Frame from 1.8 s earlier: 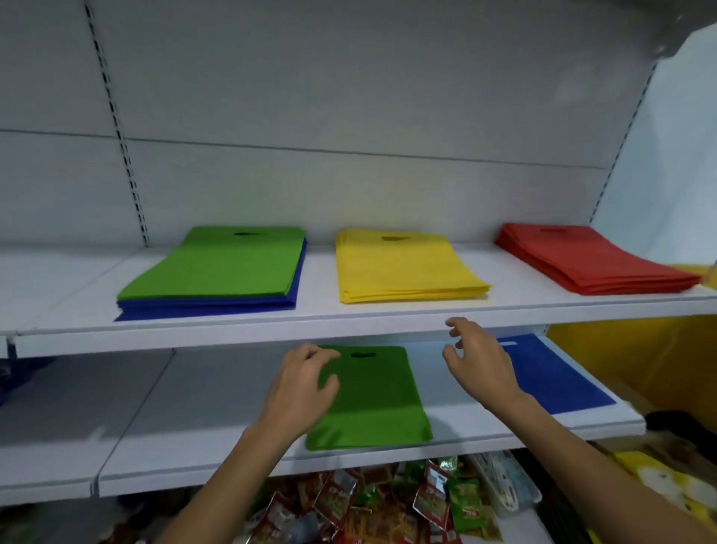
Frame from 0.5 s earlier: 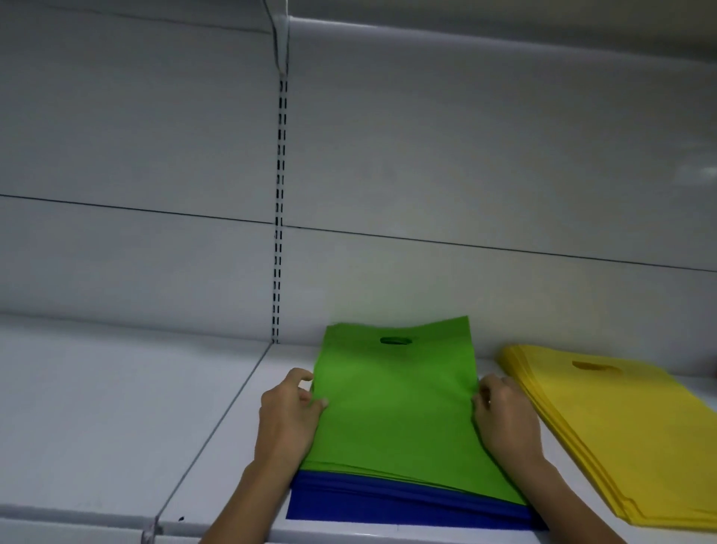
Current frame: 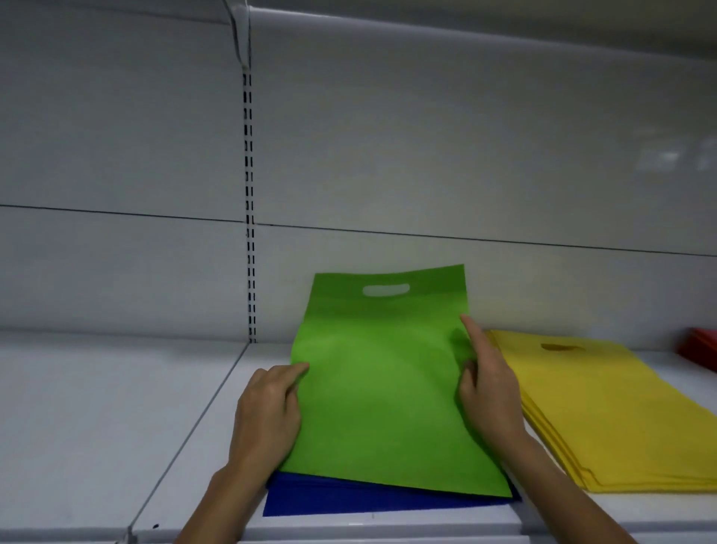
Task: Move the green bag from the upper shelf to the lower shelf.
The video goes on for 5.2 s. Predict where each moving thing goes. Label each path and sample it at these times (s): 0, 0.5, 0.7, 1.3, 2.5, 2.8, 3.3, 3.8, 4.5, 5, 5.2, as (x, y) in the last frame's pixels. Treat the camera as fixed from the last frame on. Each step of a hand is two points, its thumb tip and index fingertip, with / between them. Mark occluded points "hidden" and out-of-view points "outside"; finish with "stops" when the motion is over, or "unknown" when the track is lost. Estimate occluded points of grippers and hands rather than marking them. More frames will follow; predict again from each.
green tote bag: (387, 379) outside outside outside outside stops
green tote bag: hidden (375, 389) (375, 389) (375, 389) (375, 389) (375, 389) (375, 389) (373, 383) (420, 380) outside outside
left hand: (287, 388)/(304, 365) (514, 525)/(521, 467) outside outside outside (517, 516)/(520, 464) (305, 385)/(299, 360) (290, 392)/(299, 375) (324, 379)/(329, 360) outside outside
right hand: (469, 368)/(467, 318) outside outside outside outside outside (465, 368)/(469, 355) (440, 370)/(453, 371) (517, 359)/(506, 321) outside outside

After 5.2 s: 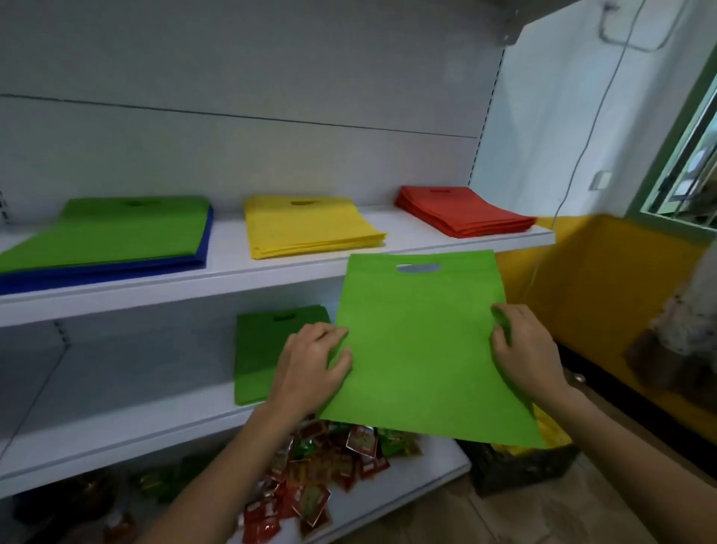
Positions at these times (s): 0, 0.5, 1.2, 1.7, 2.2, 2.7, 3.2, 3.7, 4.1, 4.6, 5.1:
green tote bag: (423, 345) (337, 373) (290, 352) (291, 354) (291, 354) (291, 354) (291, 354) (291, 354) (291, 354) (291, 354) hidden
green tote bag: (112, 230) (112, 230) (112, 230) (112, 230) (112, 230) (129, 240) (119, 231) (187, 229) (342, 305) (377, 393) (292, 356)
left hand: (351, 343)/(346, 323) (281, 386)/(276, 362) (253, 362)/(246, 350) (267, 328)/(269, 308) (111, 241)/(122, 223) (43, 242)/(37, 229) (30, 236)/(32, 224) (106, 225)/(104, 208) (261, 307)/(271, 286) (314, 395)/(317, 369) (256, 372)/(248, 355)
right hand: (498, 328)/(496, 307) (387, 348)/(387, 332) (329, 336)/(333, 324) (381, 289)/(380, 270) (255, 211)/(259, 196) (183, 221)/(202, 222) (192, 225)/(189, 216) (260, 202)/(255, 187) (415, 287)/(410, 269) (435, 367)/(432, 350) (328, 345)/(329, 325)

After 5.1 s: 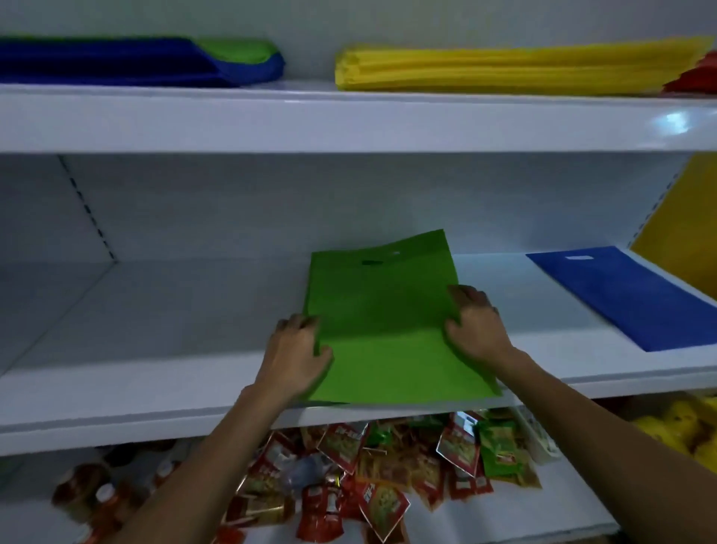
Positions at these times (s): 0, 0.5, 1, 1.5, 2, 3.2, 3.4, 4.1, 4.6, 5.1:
green tote bag: (387, 325) (367, 311) (367, 311) (367, 311) (367, 311) (367, 311) (367, 311) (367, 311) (367, 311) hidden
green tote bag: (224, 49) (224, 49) (224, 49) (224, 49) (135, 83) (123, 20) (190, 12) outside (475, 380) (382, 319)
left hand: (328, 341)/(319, 311) (345, 312)/(344, 283) (330, 96)/(360, 70) outside outside outside outside outside/(709, 413) (338, 393)/(354, 349) (315, 341)/(314, 323)
right hand: (448, 318)/(451, 284) (494, 281)/(496, 257) outside outside (238, 51)/(268, 64) outside outside outside (583, 359)/(583, 312) (444, 319)/(437, 300)

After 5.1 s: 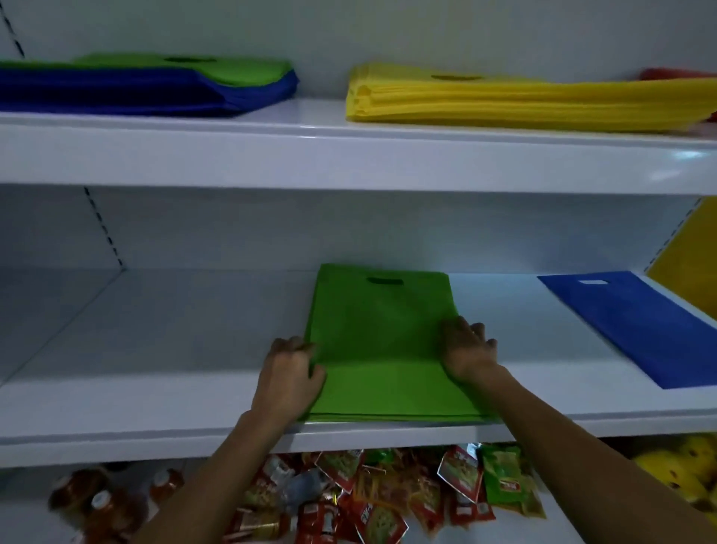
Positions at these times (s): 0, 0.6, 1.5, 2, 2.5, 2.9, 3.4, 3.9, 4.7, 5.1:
green tote bag: (190, 67) (190, 67) (190, 67) (144, 91) (109, 66) (70, 0) outside outside (390, 343) (382, 345)
left hand: (316, 363)/(316, 343) (293, 301)/(319, 258) outside outside outside outside outside outside (328, 355)/(322, 329) (341, 334)/(344, 312)
right hand: (450, 344)/(444, 323) (549, 264)/(526, 230) (237, 45)/(264, 55) (267, 83)/(278, 91) (242, 64)/(225, 5) outside outside unknown

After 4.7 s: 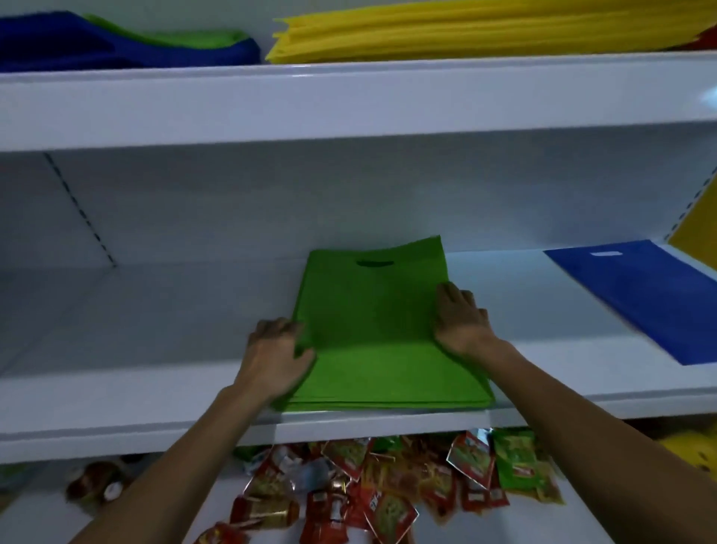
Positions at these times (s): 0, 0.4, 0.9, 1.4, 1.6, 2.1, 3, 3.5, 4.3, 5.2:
green tote bag: (179, 38) (179, 38) (179, 38) (179, 38) (179, 38) (118, 96) (107, 80) (270, 31) outside (377, 328)
left hand: (311, 342)/(306, 316) (315, 318)/(320, 296) unknown
right hand: (436, 321)/(439, 287) (482, 287)/(477, 253) unknown

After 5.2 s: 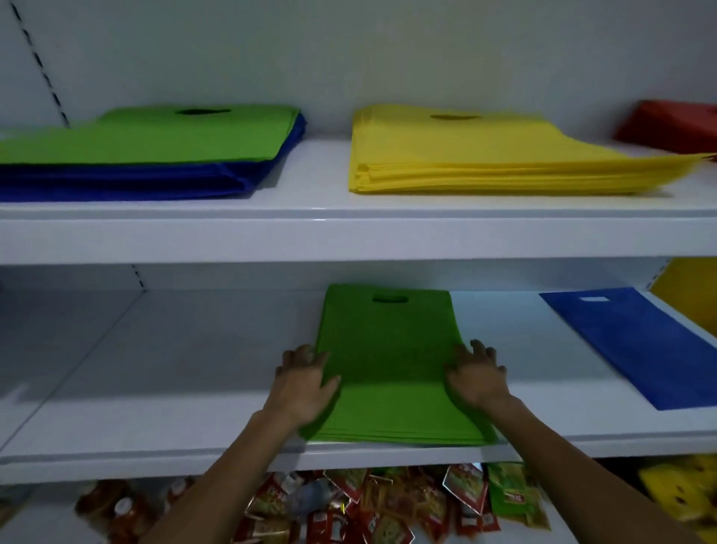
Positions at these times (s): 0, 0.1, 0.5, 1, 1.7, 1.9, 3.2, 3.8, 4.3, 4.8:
green tote bag: (168, 135) (168, 135) (168, 135) (168, 135) (187, 156) (182, 148) outside (393, 366) (391, 358) (392, 345)
left hand: (338, 372)/(329, 346) (336, 361)/(334, 337) (322, 352)/(335, 310) (66, 150)/(104, 123) (15, 119)/(20, 99) outside/(25, 70) outside/(600, 507) (319, 391)/(322, 365) (328, 368)/(328, 345) (241, 252)/(274, 215)
right hand: (451, 362)/(456, 342) (460, 354)/(465, 329) (609, 298)/(593, 243) (449, 100)/(452, 58) (253, 126)/(273, 117) (256, 98)/(267, 89) outside (455, 359)/(452, 331) (461, 345)/(465, 322) (594, 183)/(568, 158)

